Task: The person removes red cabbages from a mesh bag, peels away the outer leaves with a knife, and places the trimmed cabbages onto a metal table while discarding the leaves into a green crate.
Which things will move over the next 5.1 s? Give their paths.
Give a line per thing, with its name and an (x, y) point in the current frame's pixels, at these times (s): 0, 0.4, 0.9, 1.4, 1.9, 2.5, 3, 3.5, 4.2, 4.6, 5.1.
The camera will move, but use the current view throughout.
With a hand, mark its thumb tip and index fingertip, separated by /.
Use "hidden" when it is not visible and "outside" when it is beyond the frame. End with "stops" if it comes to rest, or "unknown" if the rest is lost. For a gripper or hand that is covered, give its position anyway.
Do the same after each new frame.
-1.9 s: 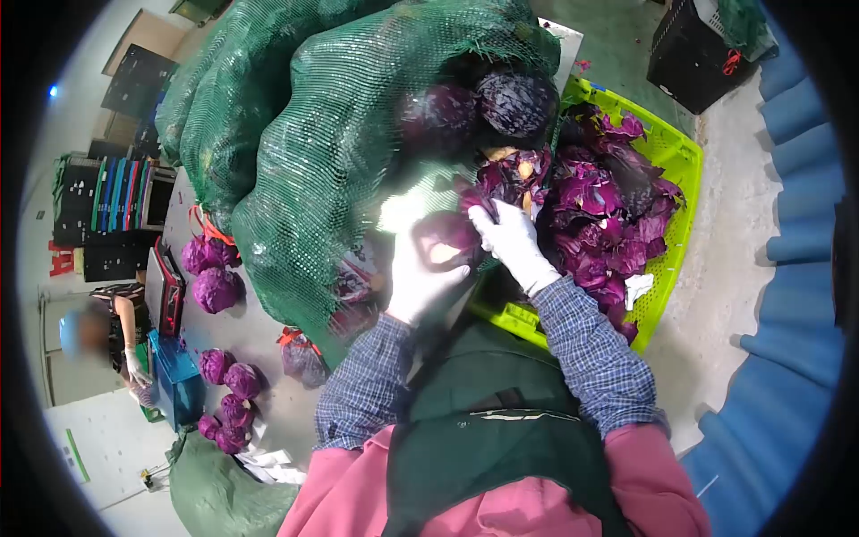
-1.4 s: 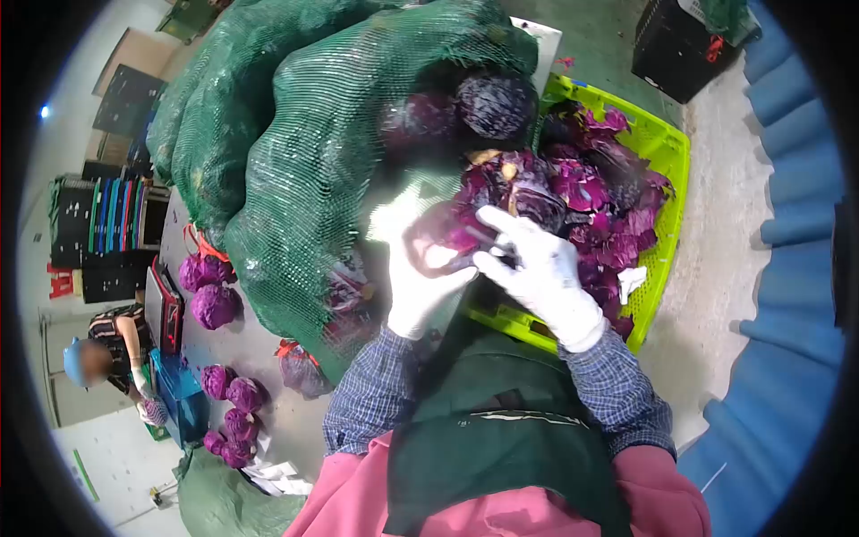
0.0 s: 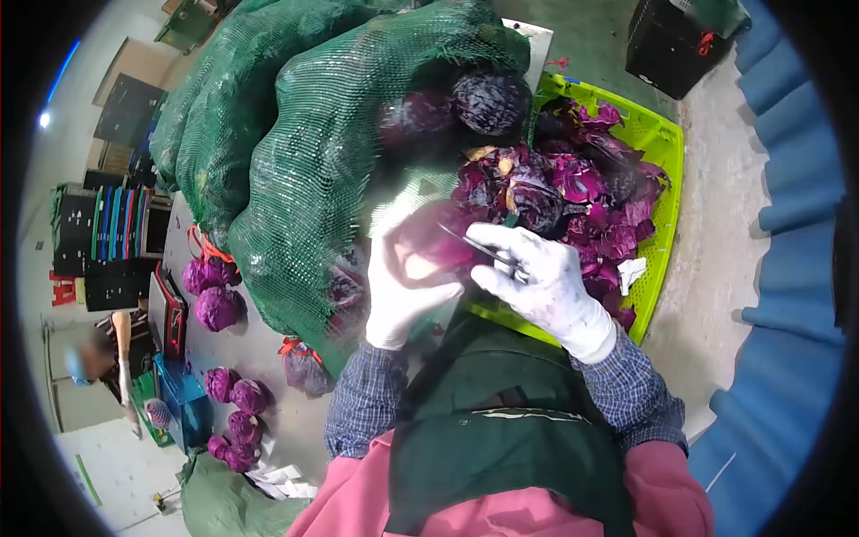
red cabbage with glossy purple inner leaves: (435, 242) (444, 254) (460, 271) (444, 238) (438, 237) (446, 231) (453, 241) (418, 247) (421, 240) (428, 239) (421, 242)
small knife with curved blade: (483, 248) (524, 247) (557, 253) (533, 229) (498, 227) (464, 225) (491, 186) (530, 180) (489, 222) (539, 186) (469, 229)
left hand: (467, 289)/(413, 211) (453, 296)/(410, 223) (450, 306)/(438, 200) (465, 273)/(419, 204) (462, 266)/(405, 220) (471, 246)/(424, 210) (473, 266)/(429, 218) (447, 260)/(387, 237) (442, 254)/(398, 217) (433, 274)/(407, 206) (448, 269)/(390, 225)
right hand: (479, 272)/(478, 237) (528, 252)/(535, 244) (583, 242)/(516, 234) (494, 254)/(498, 245) (525, 207)/(546, 170) (460, 237)/(461, 203) (485, 193)/(488, 190) (507, 183)/(511, 183) (487, 248)/(485, 213) (520, 198)/(538, 159) (454, 250)/(461, 217)

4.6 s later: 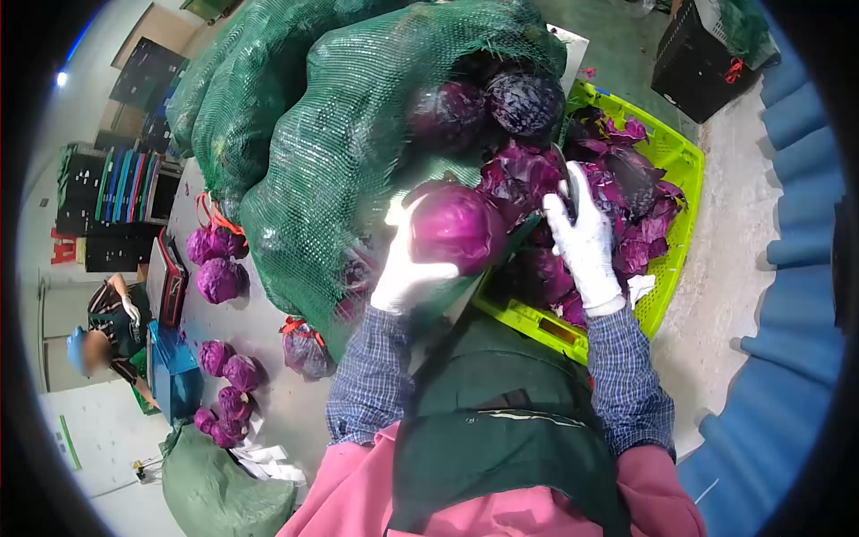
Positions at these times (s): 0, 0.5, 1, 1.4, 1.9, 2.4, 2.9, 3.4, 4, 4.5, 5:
red cabbage with glossy purple inner leaves: (454, 231) (442, 234) (444, 230) (442, 229) (438, 245) (471, 242) (444, 238) (465, 240) (454, 235) (461, 254) (448, 241)
small knife with curved blade: (568, 192) (493, 226) (522, 210) (544, 198) (568, 185) (488, 224) (493, 222) (498, 220) (501, 223) (552, 223) (496, 232)
left hand: (456, 267)/(434, 196) (467, 264)/(413, 213) (459, 244)/(446, 223) (453, 235)/(438, 222) (466, 268)/(412, 227) (479, 270)/(456, 217) (470, 261)/(422, 220) (485, 271)/(437, 216) (472, 265)/(435, 208) (468, 279)/(437, 232) (480, 270)/(426, 206)
right hand: (548, 201)/(570, 165) (476, 245)/(485, 213) (464, 253)/(463, 214) (450, 229)/(457, 205) (569, 176)/(566, 178) (477, 232)/(483, 216) (517, 220)/(534, 179) (479, 240)/(481, 218) (491, 249)/(480, 223) (545, 241)/(531, 222) (475, 251)/(477, 240)

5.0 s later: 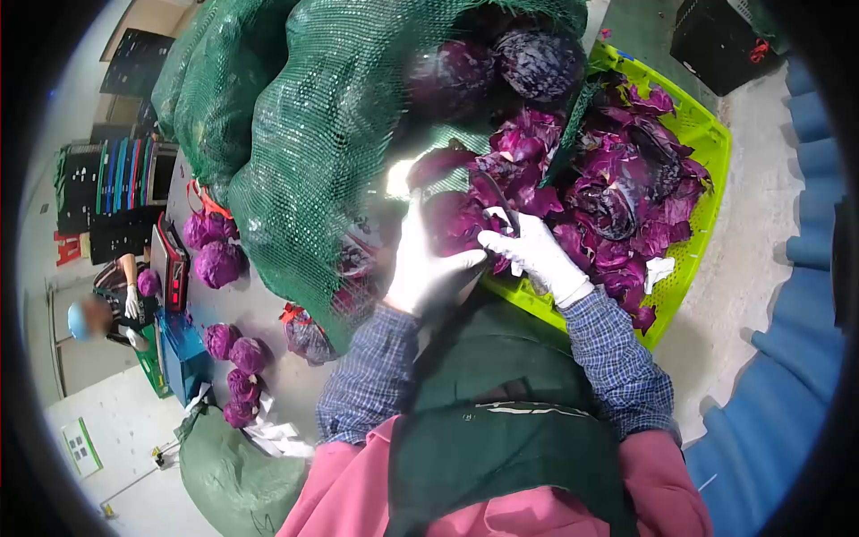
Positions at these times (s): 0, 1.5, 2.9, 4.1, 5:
red cabbage with glossy purple inner leaves: (452, 226) (466, 225) (458, 222) (456, 227) (489, 261)
small knife with curved blade: (507, 212) hidden (508, 216) (659, 168) (614, 249)
left hand: (489, 262)/(427, 184) (484, 250)/(456, 202) (488, 254)/(429, 199) (389, 254)/(459, 193) (450, 285)/(444, 203)
right hand: (484, 235)/(487, 220) (484, 181)/(491, 170) (491, 225)/(508, 197) (639, 156)/(633, 156) (565, 318)/(538, 198)

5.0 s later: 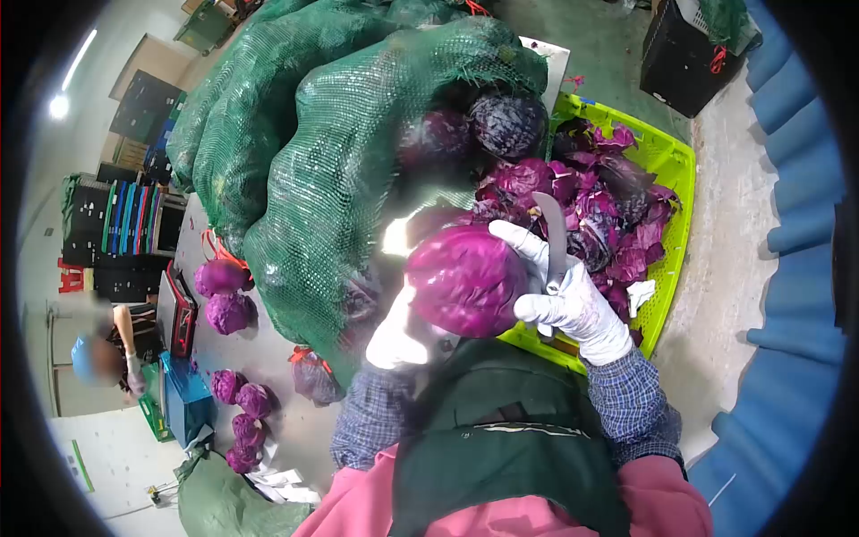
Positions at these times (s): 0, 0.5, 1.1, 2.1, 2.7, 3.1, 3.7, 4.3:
red cabbage with glossy purple inner leaves: (464, 281) (436, 271) (433, 283) hidden (190, 331) stops
small knife with curved blade: (556, 255) (495, 285) (590, 197) (416, 271) (414, 299) (419, 286) (534, 217) (528, 214)
red cabbage with dark, veined outer leaves: (362, 291) (362, 291) (362, 291) (362, 291) (367, 296) (372, 295) (466, 230) (486, 240)
left hand: (435, 300)/(431, 246) (476, 315)/(416, 233) (443, 320)/(414, 243) (372, 379)/(357, 336) (376, 321)/(335, 294) (376, 288)/(356, 289) (488, 257)/(439, 193) (504, 274)/(463, 205)
right hand: (519, 306)/(498, 229) (476, 306)/(491, 246) (550, 201)/(551, 168) (423, 292)/(413, 281) (393, 274)/(400, 279) (394, 257)/(397, 268) (529, 236)/(533, 226) (537, 236)/(539, 232)

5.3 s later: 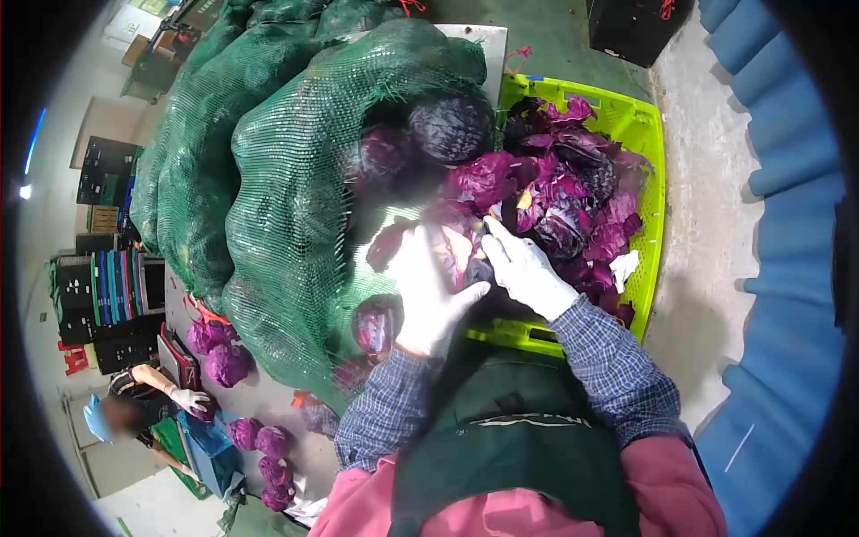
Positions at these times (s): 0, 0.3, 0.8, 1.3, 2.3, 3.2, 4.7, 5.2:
small knife with curved blade: (489, 228) (496, 233) (508, 243) (465, 243) (477, 226) (508, 229) (464, 249) (454, 248)
red cabbage with dark, veined outer leaves: (452, 251) (458, 264) (424, 280) (434, 271) (445, 266) (432, 286) (430, 283) (426, 268)
left hand: (480, 289)/(420, 229) (492, 297)/(430, 239) (448, 308)/(380, 257) (458, 291)/(404, 236) (477, 295)/(415, 241) (461, 311)/(392, 262) (445, 319)/(393, 242) (466, 284)/(419, 242)
right hand: (489, 245)/(492, 220) (510, 219)/(501, 235) (487, 256)/(492, 259) (474, 264)/(479, 227) (483, 247)/(488, 222) (504, 221)/(497, 241) (461, 262)/(457, 236) (458, 259)/(461, 224)

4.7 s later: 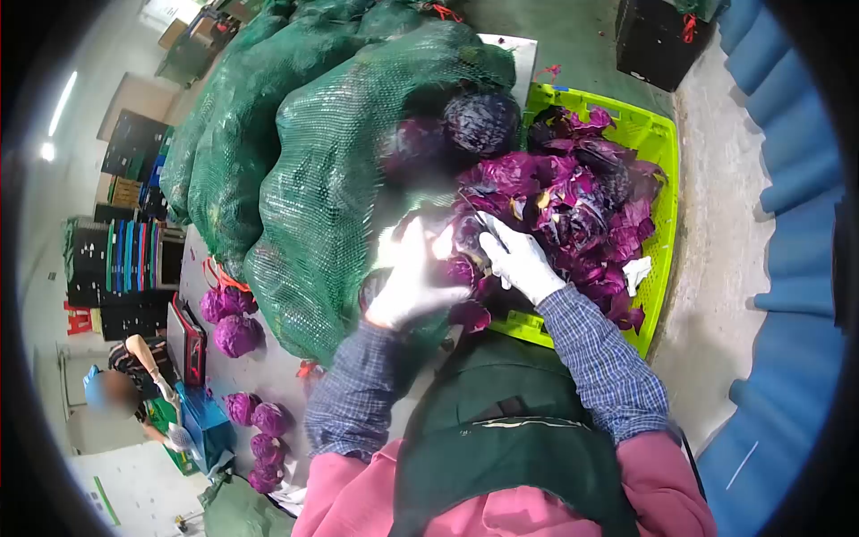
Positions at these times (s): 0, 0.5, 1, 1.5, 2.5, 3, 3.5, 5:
small knife with curved blade: (486, 228) (477, 226) (476, 239) (476, 252) (509, 229) (493, 268) (573, 244) (573, 220)
red cabbage with dark, veined outer leaves: (452, 250) (456, 236) (472, 251) (453, 249) (472, 254) (453, 244) (458, 247) (448, 231)
left hand: (463, 293)/(421, 214) (486, 259)/(445, 216) (499, 276)/(455, 229) (479, 289)/(417, 226) (491, 282)/(439, 224) (478, 272)/(417, 219) (488, 270)/(433, 212) (464, 254)/(416, 213)
right hand: (483, 239)/(480, 218) (480, 235)/(485, 205) (516, 187)/(528, 197) (481, 260)/(493, 232) (497, 244)/(504, 252) (504, 280)/(507, 254) (561, 240)/(556, 253) (550, 252)/(581, 203)

